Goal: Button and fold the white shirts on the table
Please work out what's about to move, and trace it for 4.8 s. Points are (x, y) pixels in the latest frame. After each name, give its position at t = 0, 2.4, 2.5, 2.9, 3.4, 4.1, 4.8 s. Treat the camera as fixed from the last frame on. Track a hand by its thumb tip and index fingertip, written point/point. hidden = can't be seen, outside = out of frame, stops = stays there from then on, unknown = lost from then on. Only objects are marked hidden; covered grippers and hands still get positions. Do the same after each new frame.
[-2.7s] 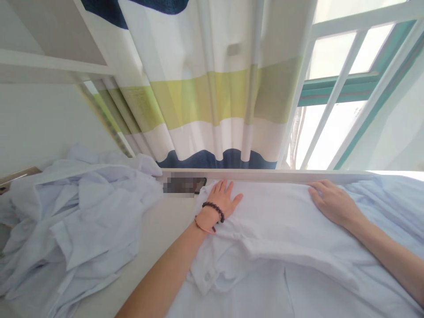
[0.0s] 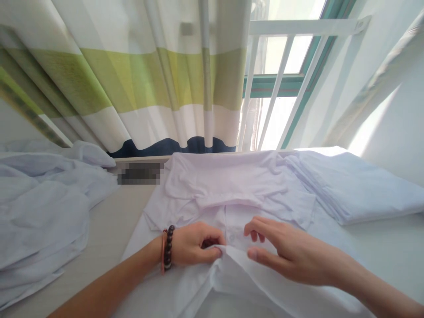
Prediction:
white button-up shirt: (227, 234) (239, 203) (240, 201) (243, 183) (231, 185) (243, 223) (238, 217)
left hand: (221, 258)/(222, 263) (213, 191)/(211, 191) (213, 188)/(211, 187) (218, 155)/(216, 157) (182, 228)/(188, 181) (172, 257)/(203, 229) (166, 186)/(166, 178)
right hand: (250, 256)/(249, 247) (328, 208)/(314, 196) unknown

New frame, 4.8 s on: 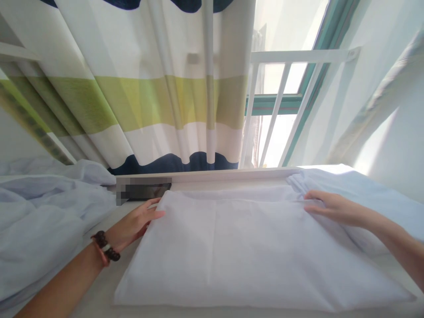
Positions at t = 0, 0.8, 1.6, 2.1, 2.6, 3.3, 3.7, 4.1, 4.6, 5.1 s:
white button-up shirt: (246, 247) (244, 246) (239, 248) (241, 246) (248, 247) (241, 234) (241, 230) stops
left hand: (170, 211)/(169, 200) (187, 206)/(189, 191) (203, 231)/(211, 228) (223, 203)/(224, 203) (210, 203)/(202, 204) (200, 186)/(198, 190) (199, 188)/(199, 191) (197, 186)/(196, 191) (199, 184)/(194, 189) (199, 188)/(195, 190)
right hand: (305, 205)/(303, 202) (296, 202)/(293, 192) (264, 231)/(253, 223) (272, 212)/(267, 208) (309, 205)/(314, 205) (288, 187)/(286, 187) (287, 188)/(285, 187) (284, 184)/(277, 179) (290, 181)/(284, 181) (281, 192)/(279, 180)

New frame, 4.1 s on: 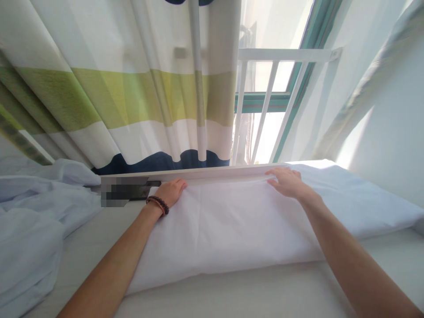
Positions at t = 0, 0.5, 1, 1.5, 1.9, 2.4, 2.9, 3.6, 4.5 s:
white button-up shirt: (231, 226) (228, 223) (230, 225) (229, 227) (228, 227) (225, 247) (223, 239) stops
left hand: (186, 185)/(185, 190) (188, 183)/(184, 188) (188, 187)/(185, 189) (218, 206)/(215, 194) (204, 198)/(199, 185) (205, 204)/(200, 195) (201, 186)/(197, 193) (198, 179)/(194, 190) (190, 211)/(189, 195)
right hand: (271, 180)/(266, 175) (277, 176)/(272, 177) (269, 187)/(267, 176) (236, 202)/(237, 188) unknown

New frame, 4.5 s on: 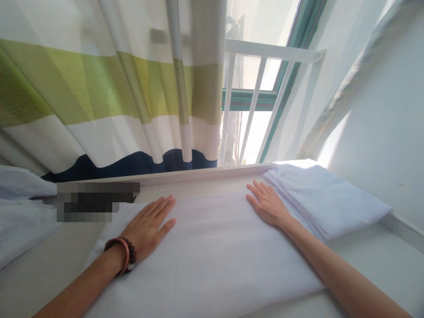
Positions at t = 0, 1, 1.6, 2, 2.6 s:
white button-up shirt: (212, 252) (200, 242) (194, 248) (194, 246) (188, 258)
left hand: (173, 222)/(173, 203) (204, 213)/(200, 196) (204, 214)/(200, 197) (203, 214)/(200, 197) (204, 215)/(209, 202)
right hand: (248, 197)/(248, 187) (241, 192)/(241, 181) (225, 185)/(231, 177) (222, 186)/(224, 186) (228, 193)/(226, 192)

